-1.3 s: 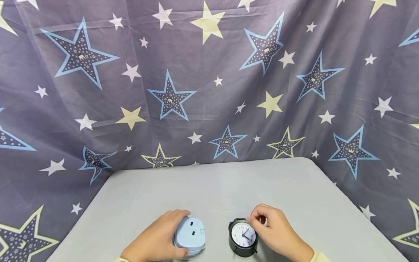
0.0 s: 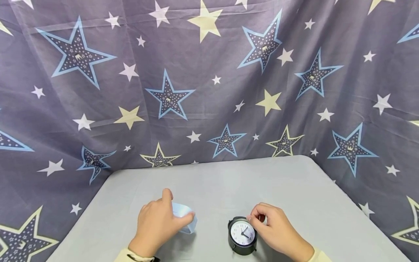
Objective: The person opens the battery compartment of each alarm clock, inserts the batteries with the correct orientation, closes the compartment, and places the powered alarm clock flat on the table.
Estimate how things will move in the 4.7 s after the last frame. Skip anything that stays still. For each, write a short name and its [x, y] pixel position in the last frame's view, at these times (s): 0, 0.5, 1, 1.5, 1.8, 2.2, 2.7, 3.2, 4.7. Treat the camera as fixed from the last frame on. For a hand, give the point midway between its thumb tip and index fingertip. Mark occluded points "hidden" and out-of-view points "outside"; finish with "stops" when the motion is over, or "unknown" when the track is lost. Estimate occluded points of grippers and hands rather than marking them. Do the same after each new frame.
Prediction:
left hand: [176, 207] [177, 201] [178, 200] [179, 202] [180, 201] [181, 203] [182, 203] [184, 207] [215, 206]

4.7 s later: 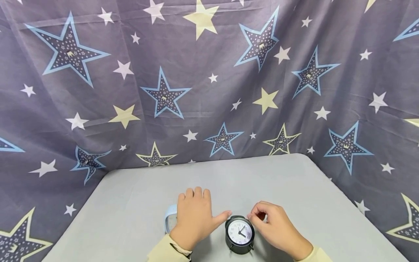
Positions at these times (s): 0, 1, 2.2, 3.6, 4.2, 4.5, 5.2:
black round alarm clock: [240, 234] [240, 234] [244, 234] [244, 232] [244, 224] [244, 220] [242, 215]
left hand: [212, 206] [236, 220] [243, 231] [241, 228] [238, 221] [237, 217] [236, 208]

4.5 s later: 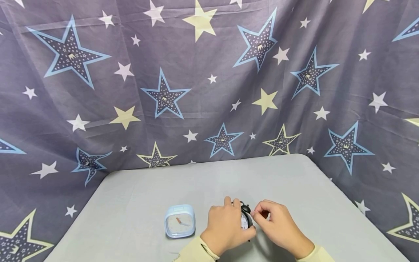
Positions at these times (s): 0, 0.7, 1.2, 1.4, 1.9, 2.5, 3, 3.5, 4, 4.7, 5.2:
black round alarm clock: [244, 221] [242, 216] [242, 218] [242, 219] [240, 222] [236, 227] [235, 230] stops
white battery cover: hidden hidden hidden hidden [248, 219] [244, 225] [243, 227] [243, 228] stops
left hand: [238, 218] [236, 208] [237, 216] [238, 218] [234, 225] [226, 227] [224, 227] [224, 228] [224, 230] stops
right hand: [247, 214] [249, 212] [251, 210] [252, 210] [251, 210] [250, 210] [249, 212] [246, 216] [241, 223] [239, 230] [237, 232]

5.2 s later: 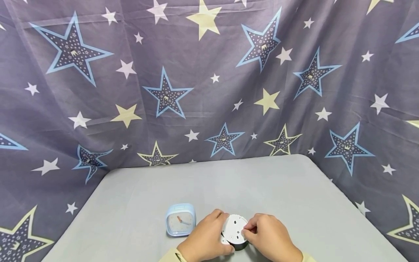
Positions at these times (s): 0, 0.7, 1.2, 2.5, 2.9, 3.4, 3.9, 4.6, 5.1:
right hand: [239, 231] [239, 230] [239, 231] [237, 229] [237, 226] [236, 225] [236, 224] [233, 223] [232, 225]

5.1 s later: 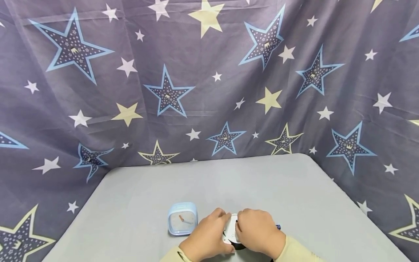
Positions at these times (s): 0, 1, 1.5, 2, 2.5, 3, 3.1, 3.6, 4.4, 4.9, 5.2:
white battery cover: hidden [241, 208] [245, 203] [251, 202] [255, 202] [256, 203] [257, 203] [259, 205] stops
right hand: [234, 225] [235, 208] [239, 203] [244, 199] [251, 201] [253, 202] [253, 202] [254, 203] [257, 205] stops

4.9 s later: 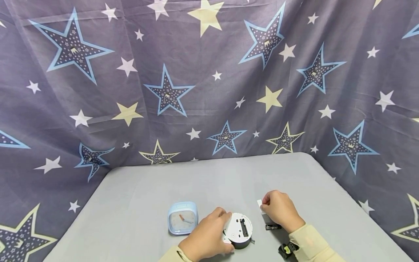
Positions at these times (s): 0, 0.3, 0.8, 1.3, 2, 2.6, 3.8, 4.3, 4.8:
black and blue battery: [273, 227] [273, 227] [273, 227] [271, 227] [269, 226] [269, 227] [256, 210] [248, 209] [244, 221]
right hand: [258, 205] [258, 206] [260, 215] [261, 223] [264, 226] [258, 217] [246, 207] [241, 209] [240, 217]

